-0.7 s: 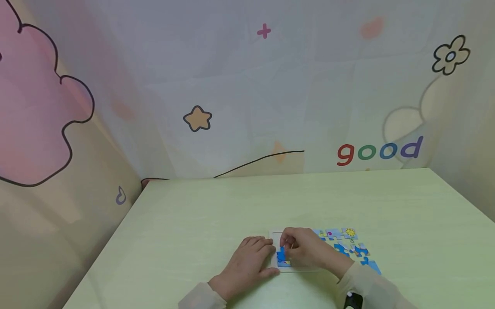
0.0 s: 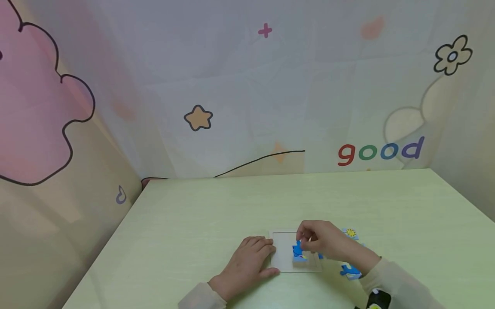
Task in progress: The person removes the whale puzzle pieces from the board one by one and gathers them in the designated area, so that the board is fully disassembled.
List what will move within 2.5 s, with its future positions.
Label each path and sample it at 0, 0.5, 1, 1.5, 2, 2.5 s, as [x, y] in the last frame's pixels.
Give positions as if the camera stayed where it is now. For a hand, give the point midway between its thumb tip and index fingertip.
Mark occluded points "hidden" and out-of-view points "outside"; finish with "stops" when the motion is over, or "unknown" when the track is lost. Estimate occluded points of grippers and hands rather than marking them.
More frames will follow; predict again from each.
blue whale puzzle piece: [299, 253] [312, 255] [323, 258] [330, 263] [329, 268] hidden
right hand: [297, 238] [309, 240] [319, 246] [325, 249] [325, 252] unknown

